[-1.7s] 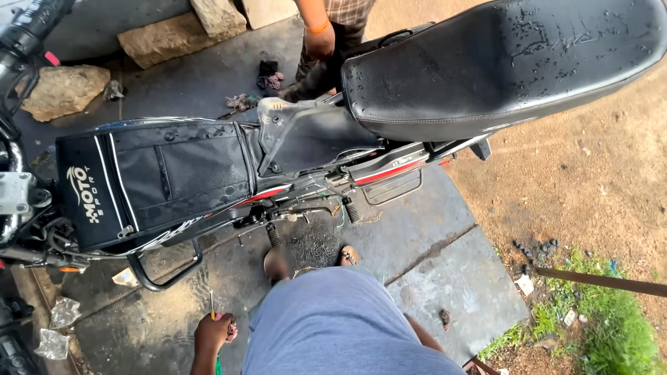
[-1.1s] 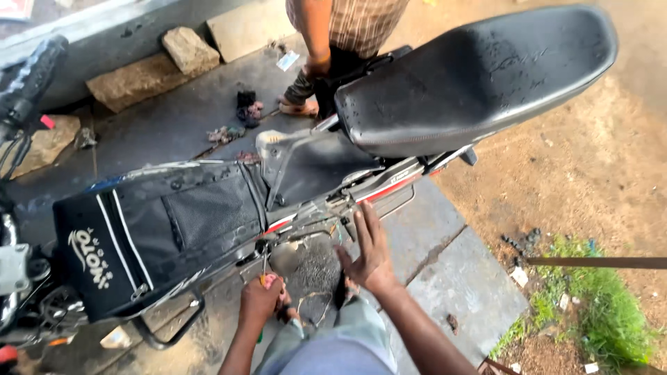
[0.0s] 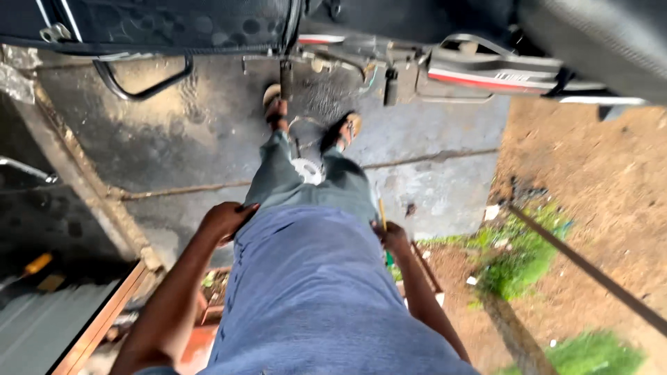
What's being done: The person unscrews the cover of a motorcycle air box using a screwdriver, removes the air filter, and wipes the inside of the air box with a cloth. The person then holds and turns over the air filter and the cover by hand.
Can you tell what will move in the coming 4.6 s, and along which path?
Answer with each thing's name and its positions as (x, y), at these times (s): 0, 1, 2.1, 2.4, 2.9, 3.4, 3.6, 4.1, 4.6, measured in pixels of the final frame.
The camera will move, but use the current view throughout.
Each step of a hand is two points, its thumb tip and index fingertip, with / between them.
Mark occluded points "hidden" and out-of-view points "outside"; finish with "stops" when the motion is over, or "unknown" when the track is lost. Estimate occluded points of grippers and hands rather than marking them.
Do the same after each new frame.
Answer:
yellow screwdriver with green handle: (386, 234) hidden (307, 105) (312, 110) (333, 130) (330, 129) (331, 123) (333, 132) (337, 131)
left hand: (257, 204)/(241, 221) (327, 191)/(323, 184) (299, 61)/(301, 52) (294, 60)/(286, 52) (283, 59)/(285, 54) (282, 56)/(283, 55) (276, 57)/(275, 55) (285, 59)/(285, 56) (290, 56)/(288, 53)
right hand: (373, 222)/(375, 231) (359, 150)/(362, 140) (311, 127)/(313, 112) (314, 129)/(314, 120) (335, 145)/(338, 134) (333, 145)/(336, 133) (336, 142)/(337, 133) stops

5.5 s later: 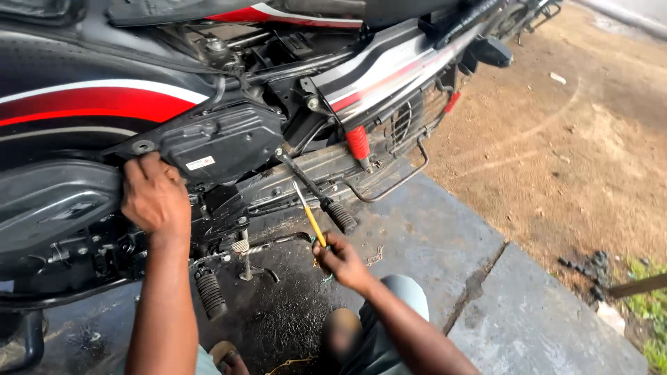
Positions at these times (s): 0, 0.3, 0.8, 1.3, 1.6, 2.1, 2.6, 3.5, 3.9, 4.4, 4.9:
yellow screwdriver with green handle: (317, 229) (312, 246) (310, 251) (311, 250) (310, 252) (390, 229) (485, 233) (362, 241) (290, 207) (307, 203) (192, 181)
small metal screw: (156, 152) (155, 151) (154, 154) (156, 156) (153, 157) hidden hidden hidden hidden (176, 160) (176, 160)
left hand: (161, 164)/(154, 159) (154, 161)/(148, 157) (151, 166)/(151, 164) (150, 168)/(149, 163) (151, 166)/(147, 167) (142, 170)/(150, 182) unknown
right hand: (316, 250)/(318, 251) (313, 265)/(317, 266) (310, 267)/(317, 269) (311, 265)/(317, 263) (311, 267)/(315, 265) (369, 224)/(369, 228) (482, 201)/(486, 190) (362, 222)/(358, 208) (282, 198)/(271, 175) (282, 192)/(282, 174) (184, 183)/(184, 161)

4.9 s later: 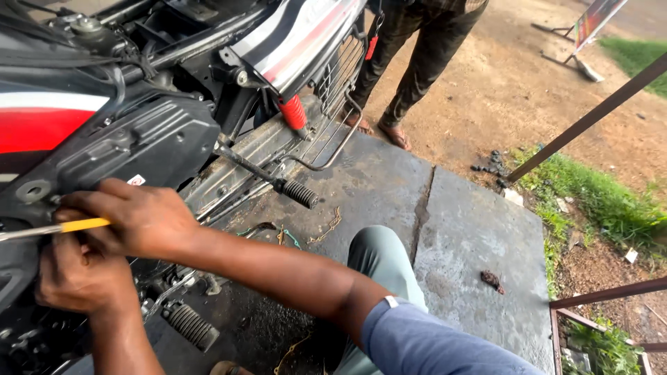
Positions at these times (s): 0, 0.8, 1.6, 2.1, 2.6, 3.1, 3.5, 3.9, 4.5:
yellow screwdriver with green handle: (94, 223) (67, 224) (68, 224) (74, 226) (73, 223) (73, 230) (68, 218) (113, 217) (67, 243)
pink cloth: (86, 253) (86, 244) (88, 241) (93, 243) (91, 240) (84, 256) (105, 247) (125, 239) (87, 259)
left hand: (74, 220)/(69, 216) (101, 222)/(60, 232) (95, 227)/(74, 238) (98, 226)/(79, 236) (95, 215)/(82, 234) (88, 234)/(67, 237) (84, 218)/(71, 226) (127, 217)/(111, 224) (90, 226)/(78, 248)
right hand: (83, 229)/(70, 203) (74, 223)/(57, 197) (83, 214)/(58, 185) (86, 222)/(61, 184) (86, 211)/(53, 184) (81, 234)/(59, 204) (77, 217)/(43, 185) (119, 215)/(100, 181) (75, 243)/(52, 206)

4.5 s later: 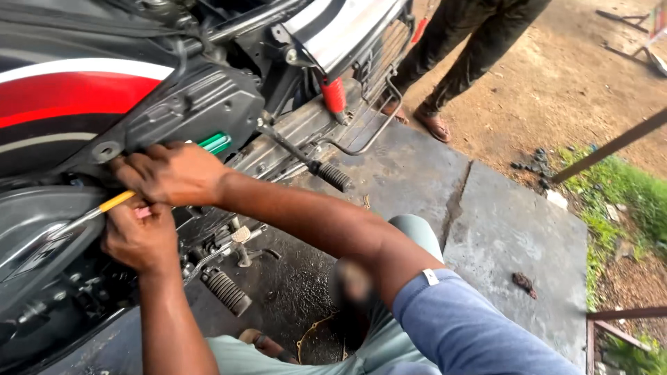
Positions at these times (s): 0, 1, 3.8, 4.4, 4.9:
yellow screwdriver with green handle: (128, 195) (129, 183) (171, 139) (145, 187) (200, 183)
black plastic air box cover: (193, 115) (193, 115) (193, 115) (193, 115) (206, 113)
left hand: (147, 182)/(137, 201) (145, 182)/(131, 196) (161, 176)/(144, 178) (156, 187)/(150, 205) (158, 185)/(150, 203)
right hand: (135, 195)/(118, 159) (136, 182)/(123, 148) (176, 138)/(171, 118) (154, 173)/(133, 153) (198, 168)/(180, 155)

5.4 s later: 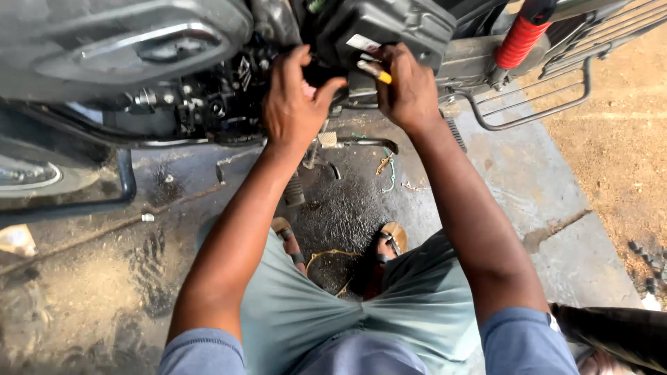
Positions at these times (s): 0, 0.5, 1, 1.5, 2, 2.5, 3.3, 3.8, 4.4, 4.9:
yellow screwdriver with green handle: (386, 77) (452, 107) (485, 125) (395, 201) (375, 203) (388, 190) (419, 161) (405, 164) (398, 157) (510, 105)
pink cloth: (308, 92) (352, 85) (352, 75) hidden hidden hidden hidden hidden hidden (275, 91)
black plastic air box cover: (388, 33) (416, 63) (428, 85) (497, 111) (520, 128) (506, 123) (500, 112) stops
small metal screw: (367, 57) (427, 91) (442, 119) hidden hidden hidden (382, 161) hidden hidden hidden
left hand: (342, 80)/(306, 52) (383, 85)/(340, 28) (381, 83)/(361, 73) (435, 126)/(447, 124) (472, 152)/(479, 146) (436, 135)/(453, 125) (380, 164)/(380, 151) (224, 82)/(229, 82) (248, 87)/(255, 64) (280, 81)/(288, 67)
right hand: (383, 70)/(389, 52) (430, 94)/(439, 89) (452, 120)/(450, 117) (384, 221)/(373, 221) (368, 211)/(365, 205) (368, 196)/(367, 194) (384, 165)/(383, 158) (380, 167)/(376, 163) (389, 170)/(385, 152) (506, 117)/(511, 97)

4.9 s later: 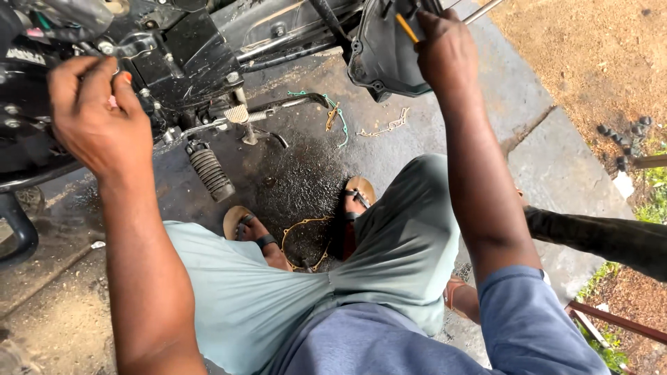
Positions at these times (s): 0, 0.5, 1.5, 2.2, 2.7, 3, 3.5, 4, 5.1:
yellow screwdriver with green handle: (411, 32) (388, 56) stops
pink cloth: (113, 102) (190, 138) outside (178, 23) outside outside outside (297, 77) (231, 35)
green pleated air filter: outside outside outside outside outside outside outside (229, 79) (35, 95)
left hand: (116, 88)/(113, 68) (158, 94)/(143, 71) (141, 85)/(105, 59) (91, 90)/(56, 73) (98, 88)/(77, 75) (113, 90)/(102, 77) (142, 98)/(129, 87) (203, 137)/(186, 81) (5, 164)/outside
right hand: (420, 45)/(419, 20) (315, 105)/(312, 67) outside (186, 43)/(180, 34) outside outside outside (259, 82)/(271, 36) (256, 46)/(233, 44)

